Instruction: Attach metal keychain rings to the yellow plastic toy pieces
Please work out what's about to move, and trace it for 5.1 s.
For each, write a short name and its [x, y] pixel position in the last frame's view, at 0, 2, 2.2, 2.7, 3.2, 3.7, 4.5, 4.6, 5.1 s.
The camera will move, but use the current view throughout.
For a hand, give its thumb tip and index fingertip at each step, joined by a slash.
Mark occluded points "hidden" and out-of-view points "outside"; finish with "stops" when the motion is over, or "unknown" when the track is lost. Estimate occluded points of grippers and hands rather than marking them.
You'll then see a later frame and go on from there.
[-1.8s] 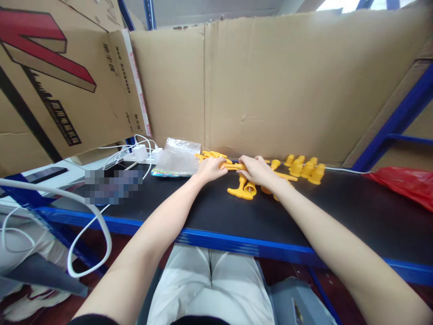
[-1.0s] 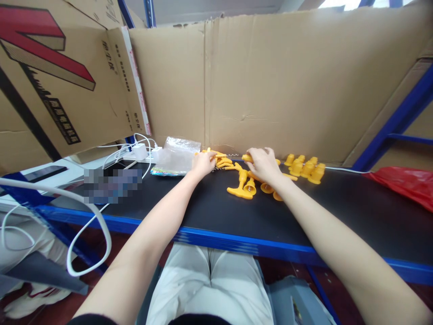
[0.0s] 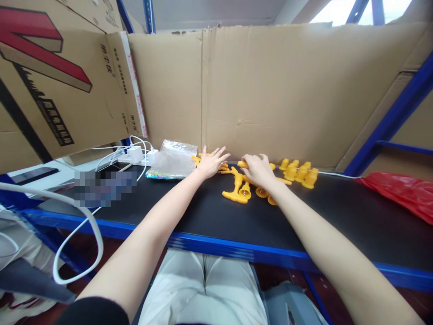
yellow bell-shaped corkscrew cover: [244, 164] hidden [304, 170] stops
yellow T-handle corkscrew: hidden hidden hidden hidden [254, 177] [243, 157] [221, 167] stops
yellow bell-shaped corkscrew cover: hidden [253, 171] [253, 171] [253, 171] [246, 169] [253, 163] [235, 169] stops
left hand: [222, 162]/[231, 155] [204, 159]/[209, 155] [202, 158]/[207, 154] [204, 157]/[209, 154] [205, 159]/[210, 155] [219, 157]/[224, 149] [224, 170]/[223, 164] stops

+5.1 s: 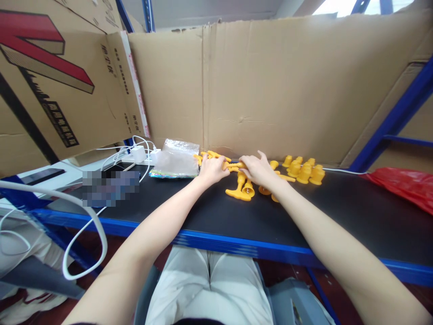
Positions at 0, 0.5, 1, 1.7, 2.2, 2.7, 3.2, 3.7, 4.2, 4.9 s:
yellow T-handle corkscrew: [224, 165] [224, 165] [224, 166] [224, 165] [218, 160] [210, 150] [224, 153] [226, 155] [225, 157] hidden
yellow bell-shaped corkscrew cover: [239, 165] [241, 164] [240, 167] [241, 166] [250, 159] [250, 160] [249, 161] [249, 162] [278, 147] [289, 164]
left hand: [228, 170]/[225, 162] [228, 170]/[224, 163] [228, 171]/[224, 164] [228, 169]/[223, 162] [217, 164]/[216, 160] [212, 158]/[214, 151] [227, 165]/[230, 155] [231, 166]/[229, 156] stops
right hand: [242, 167]/[239, 164] [244, 167]/[241, 163] [242, 168]/[240, 167] [243, 168]/[242, 164] [251, 161]/[249, 158] [250, 162]/[249, 159] [250, 163]/[248, 161] [250, 164]/[248, 161] [273, 149]/[276, 147] [288, 167]/[288, 163]

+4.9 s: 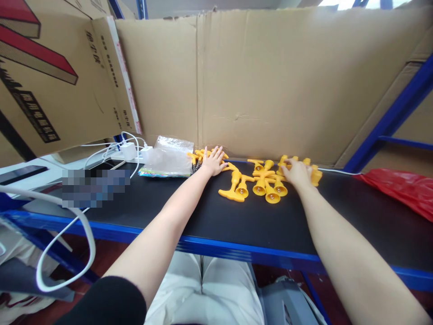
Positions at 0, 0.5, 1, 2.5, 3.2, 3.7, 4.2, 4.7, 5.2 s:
yellow T-handle corkscrew: [256, 162] [256, 162] [256, 162] [255, 154] [216, 153] [214, 162] [209, 158] [212, 144] [219, 153]
yellow bell-shaped corkscrew cover: [258, 171] [258, 171] [259, 170] [263, 157] [231, 161] [231, 165] [247, 157] [264, 156] [262, 157]
left hand: [228, 163]/[226, 152] [226, 163]/[228, 155] [228, 172]/[235, 166] [249, 149]/[252, 141] [215, 161]/[218, 152] [214, 167]/[215, 160] [208, 161]/[211, 161] [216, 154]/[217, 147] [217, 163]/[225, 154]
right hand: [283, 166]/[284, 163] [283, 165]/[282, 161] [265, 163]/[263, 161] [260, 159]/[260, 153] [233, 165]/[230, 160] [231, 168]/[229, 164] [249, 160]/[245, 155] [262, 159]/[262, 153] [260, 161]/[260, 156]

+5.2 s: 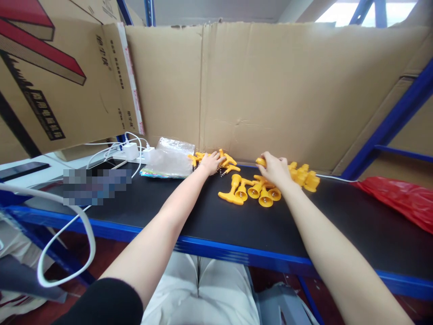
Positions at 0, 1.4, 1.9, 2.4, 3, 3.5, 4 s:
yellow bell-shaped corkscrew cover: [261, 162] [290, 165] [297, 169] [303, 173] hidden hidden hidden
yellow corkscrew with cover on: [231, 196] [231, 196] [231, 196] [231, 196] [231, 196] [224, 194] [222, 194]
yellow corkscrew with cover on: [274, 192] [274, 192] [274, 192] [274, 192] [274, 192] [260, 188] hidden
left hand: [218, 165]/[225, 157] [205, 147]/[206, 146] [199, 163]/[203, 163] [201, 164]/[206, 164] [203, 165]/[208, 164] [209, 169]/[214, 168] [226, 189]/[231, 186]
right hand: [260, 165]/[260, 160] [282, 167]/[289, 162] unknown

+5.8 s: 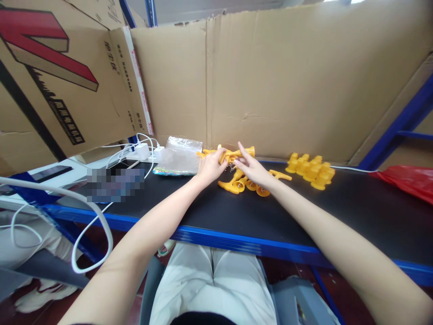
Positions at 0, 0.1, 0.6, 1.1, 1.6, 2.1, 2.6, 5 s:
yellow T-handle corkscrew: [221, 152] [220, 152] [220, 152] [221, 152] [221, 155] [221, 155] [223, 161] [211, 156]
yellow bell-shaped corkscrew cover: [248, 152] [243, 152] [244, 152] [245, 152] [245, 153] [244, 160] [242, 160] [301, 162]
left hand: [226, 160]/[226, 152] [224, 159]/[225, 152] [224, 158]/[224, 152] [223, 159]/[224, 152] [223, 162]/[224, 155] [222, 163]/[225, 155] [226, 166]/[228, 159] [216, 161]/[214, 157]
right hand: [234, 160]/[238, 141] [237, 158]/[243, 140] [247, 147]/[245, 147] [248, 155]/[249, 149] [248, 159]/[248, 149] [243, 164]/[241, 160] [247, 160]/[244, 159] [303, 169]/[300, 165]

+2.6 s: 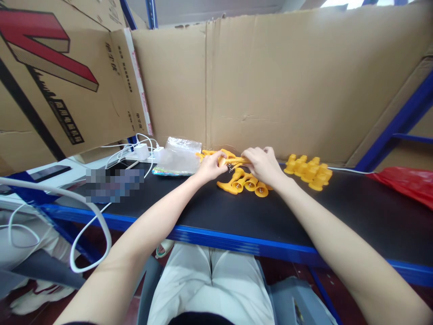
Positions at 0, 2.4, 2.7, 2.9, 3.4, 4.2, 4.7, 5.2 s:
yellow T-handle corkscrew: [222, 162] [210, 157] [210, 157] [210, 157] [208, 148] [226, 143] [235, 153] [233, 158]
yellow bell-shaped corkscrew cover: [240, 161] [299, 164] stops
left hand: [224, 166]/[226, 159] [215, 161]/[213, 158] [213, 161]/[212, 158] [212, 161]/[211, 157] [212, 160]/[213, 152] [224, 157]/[231, 147] [229, 160]/[235, 156] [228, 160]/[233, 156]
right hand: [246, 161]/[243, 160] [301, 170]/[298, 166] [300, 169]/[297, 165] [301, 168]/[299, 163] [258, 166]/[259, 171] [256, 169]/[255, 175] [255, 169]/[256, 176] [260, 166]/[257, 166]

